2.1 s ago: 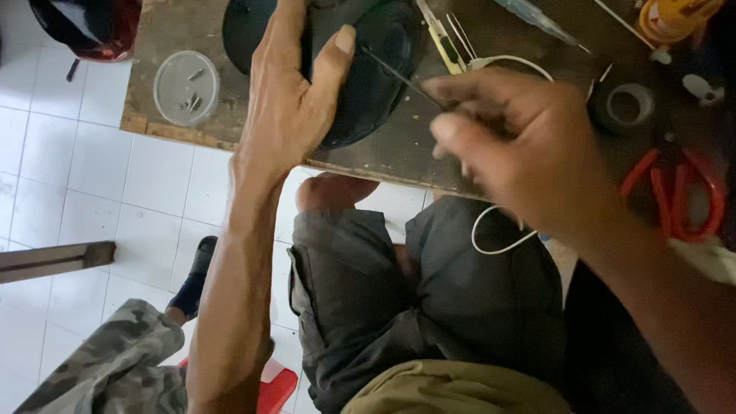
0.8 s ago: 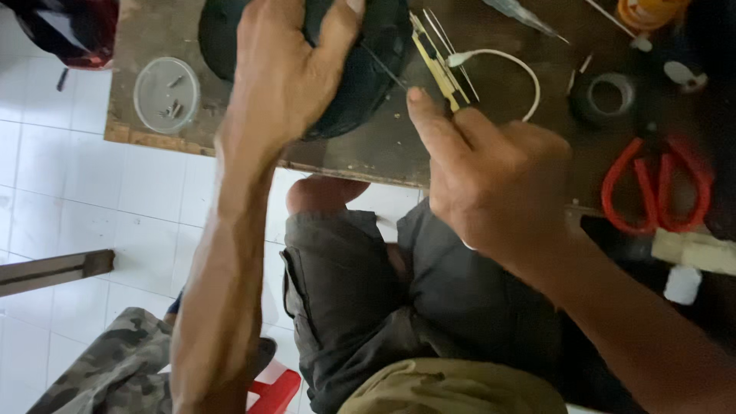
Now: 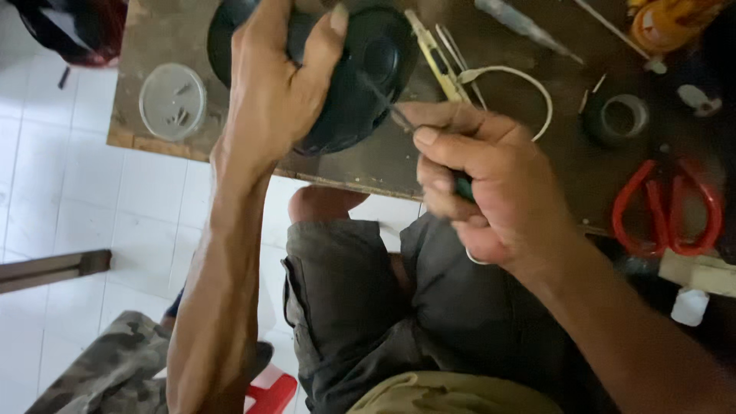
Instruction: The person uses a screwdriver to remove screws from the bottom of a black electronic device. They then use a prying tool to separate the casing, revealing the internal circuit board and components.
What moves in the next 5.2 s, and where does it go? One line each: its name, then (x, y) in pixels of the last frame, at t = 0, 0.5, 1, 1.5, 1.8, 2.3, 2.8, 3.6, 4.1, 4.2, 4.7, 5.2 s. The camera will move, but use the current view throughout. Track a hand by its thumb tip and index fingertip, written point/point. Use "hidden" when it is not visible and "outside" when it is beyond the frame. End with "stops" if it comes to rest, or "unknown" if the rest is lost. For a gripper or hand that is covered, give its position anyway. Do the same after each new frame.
black round electronic device: (351, 78) (345, 80) (348, 84) (346, 76) (336, 81) (334, 83) (329, 84) (309, 102) (290, 106) (293, 105) (309, 117) (312, 119)
green-handled screwdriver: (425, 144) (430, 113) (428, 118) (455, 134) (464, 122) (451, 113) (457, 103) (560, 128) hidden hidden hidden (518, 49)
left hand: (336, 18)/(327, 22) (334, 13)/(323, 15) (351, 20)/(340, 18) (342, 6)/outside (316, 10)/(309, 0) (314, 19)/(299, 39) (318, 30)/outside (239, 65)/(256, 81) (212, 84)/(235, 95) (215, 81)/(235, 89) (292, 79)/(247, 71) (306, 102)/(279, 86)
right hand: (420, 141)/(405, 115) (425, 119)/(409, 109) (449, 157)/(415, 91) (515, 147)/(473, 149) (485, 126)/(510, 92) (479, 117)/(466, 111) (479, 111)/(483, 75) (560, 133)/(572, 105) (455, 108)/(465, 83) (437, 126)/(454, 87) (420, 141)/(432, 97) (383, 136)/(380, 73)

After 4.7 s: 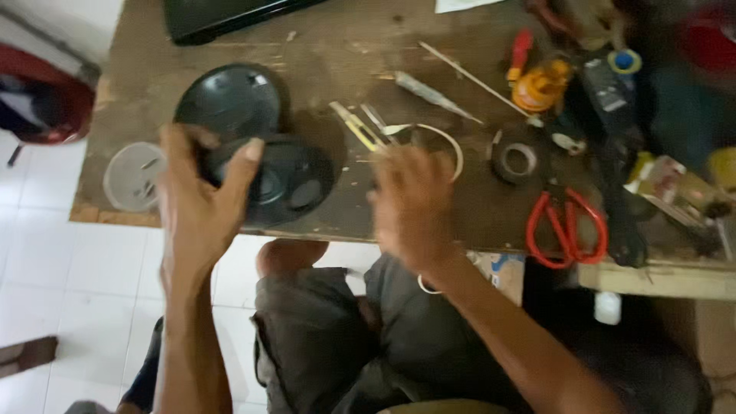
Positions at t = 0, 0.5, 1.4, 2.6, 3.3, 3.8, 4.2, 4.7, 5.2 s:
black round electronic device: (270, 178) (272, 180) (277, 156) (285, 160) (287, 157) (283, 161) (284, 161) (289, 156) (284, 160)
orange screwdriver bit holder: (542, 86) (542, 86) (542, 86) (504, 76) (438, 67) stops
black power adapter: (606, 97) (606, 97) (606, 97) (606, 97) (606, 97) (577, 110) (620, 104) (587, 94) (597, 109)
red-handled scissors: (563, 221) (563, 221) (544, 196) (521, 192) stops
left hand: (254, 150)/(215, 145) (267, 167)/(243, 156) (256, 136)/(232, 122) (274, 132)/(247, 126) (273, 129)/(248, 122) (267, 132)/(245, 124) (267, 132)/(245, 124) (276, 126)/(251, 123) (281, 130)/(243, 126)
right hand: (369, 189)/(373, 154) (336, 188)/(327, 140) (422, 186)/(441, 144) (498, 84)/(526, 61) (479, 130)/(481, 110) (557, 126)/(580, 78) (594, 124)/(624, 88) (561, 97)/(588, 73) (410, 150)/(404, 130)

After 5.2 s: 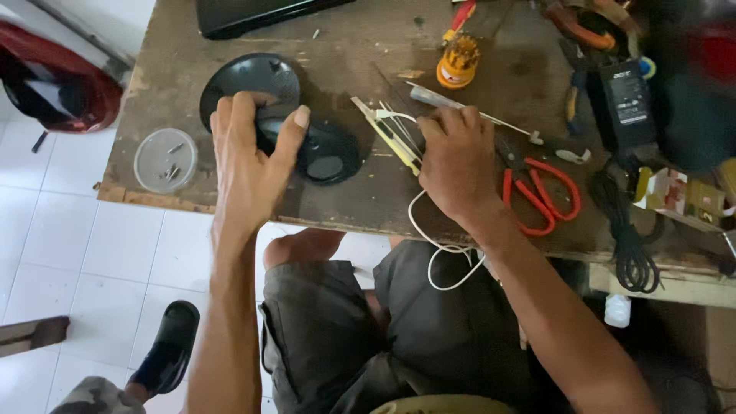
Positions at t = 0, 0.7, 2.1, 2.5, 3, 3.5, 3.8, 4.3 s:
black round electronic device: (308, 145) (305, 144) (308, 135) (310, 136) (314, 131) (336, 176) (331, 169) (309, 151)
yellow utility knife: (389, 137) (390, 136) (367, 135) (378, 124) (361, 109) (384, 129) (392, 151) (377, 133)
left hand: (308, 115)/(272, 110) (289, 106)/(273, 114) (284, 90)/(276, 104) (283, 89)/(279, 97) (282, 79)/(275, 80) (317, 108)/(302, 120) (293, 149)/(276, 145) (270, 153)/(251, 120)
right hand: (427, 145)/(422, 125) (409, 159)/(399, 145) (383, 151)/(364, 122) (402, 140)/(372, 105) (375, 113)/(347, 84) (387, 132)/(373, 110) (396, 156)/(393, 146) (379, 138)/(370, 131)

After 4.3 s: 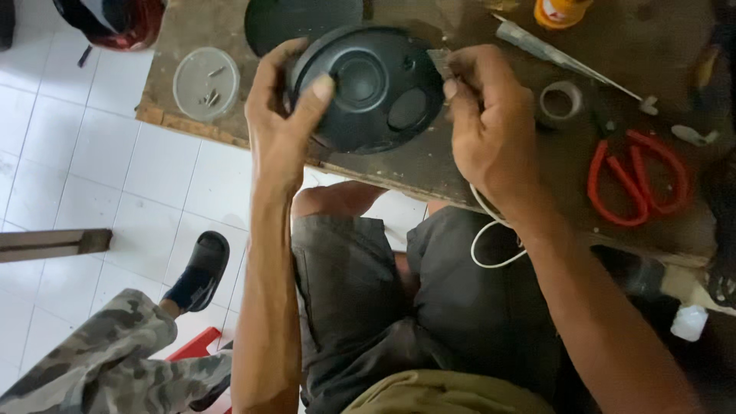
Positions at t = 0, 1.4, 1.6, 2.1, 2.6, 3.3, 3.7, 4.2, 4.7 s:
black round electronic device: (368, 90) (363, 92) (363, 90) (380, 95) (379, 112) (392, 116) (366, 113) (357, 116) (343, 115)
yellow utility knife: (454, 76) (482, 74) (484, 74) (543, 35) (545, 55) (538, 84) (549, 108) (503, 169) (462, 157)
left hand: (325, 85)/(304, 44) (280, 65)/(307, 80) (284, 64)/(310, 78) (301, 67)/(317, 76) (316, 82)/(333, 58) (387, 138)/(352, 46) (327, 96)/(319, 63) (310, 109)/(303, 68) (342, 101)/(271, 57)
right hand: (454, 83)/(445, 72) (440, 49)/(407, 22) (445, 62)/(410, 25) (457, 50)/(462, 62) (449, 97)/(429, 100) (441, 125)/(428, 132) (465, 101)/(444, 86) (430, 141)/(432, 145) (395, 132)/(398, 143)

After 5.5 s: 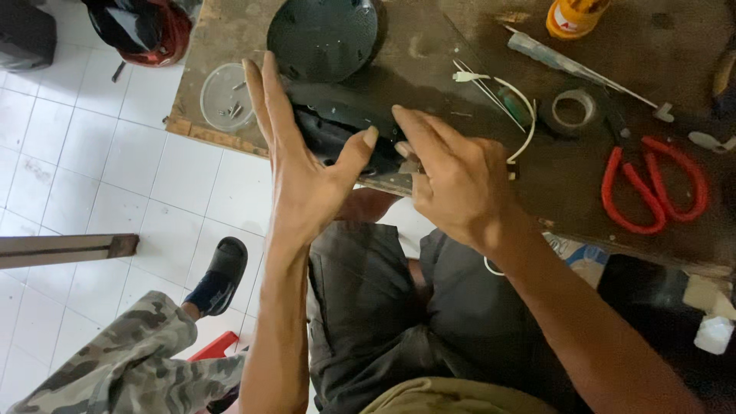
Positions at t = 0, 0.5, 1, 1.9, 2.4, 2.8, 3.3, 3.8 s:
black round electronic device: (347, 129) (343, 129) (371, 88) (347, 92) (342, 96) (372, 89) (344, 83) (350, 84)
yellow utility knife: (460, 168) (461, 175) (479, 81) (465, 126) (468, 133) (474, 102) (454, 88) (451, 58)
left hand: (370, 128)/(266, 54) (362, 126)/(261, 52) (315, 78)/(303, 52) (346, 121)/(274, 57) (316, 109)/(262, 66) (318, 103)/(337, 103) (341, 85)/(284, 68) (316, 89)/(289, 66)
right hand: (431, 165)/(397, 110) (421, 185)/(400, 108) (417, 85)/(411, 47) (429, 115)/(391, 63) (413, 125)/(403, 79) (431, 80)/(403, 51) (376, 78)/(366, 44) (381, 66)/(380, 28)

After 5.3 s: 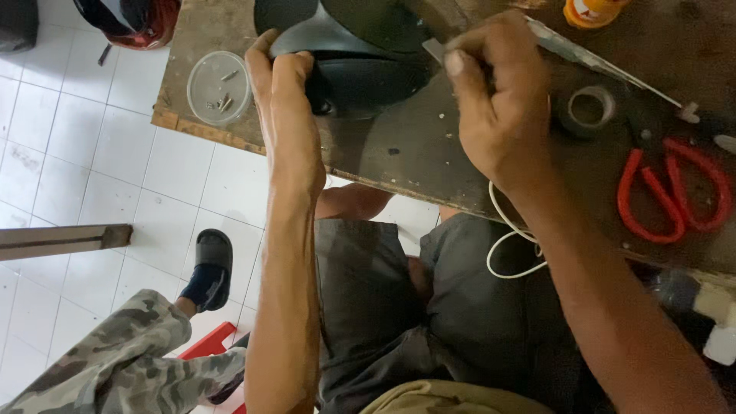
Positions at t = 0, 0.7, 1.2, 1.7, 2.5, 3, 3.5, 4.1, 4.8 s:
black round electronic device: (351, 55) (350, 56) (352, 59) (338, 60) (332, 71) (321, 84) (311, 88) (296, 93) (291, 93)
yellow utility knife: (471, 67) (508, 95) (492, 106) (505, 35) (386, 19) (303, 8) (243, 4) outside (131, 7)
left hand: (298, 62)/(285, 31) (300, 62)/(285, 36) (299, 67)/(286, 37) (288, 87)/(286, 26) (363, 90)/(339, 21) (308, 41)/(310, 40) (280, 36)/(285, 37) (256, 36)/(246, 52) (250, 51)/(261, 12)
right hand: (458, 50)/(455, 62) (443, 58)/(437, 77) (416, 72)/(432, 69) (404, 39)/(414, 54) (379, 64)/(377, 53) unknown

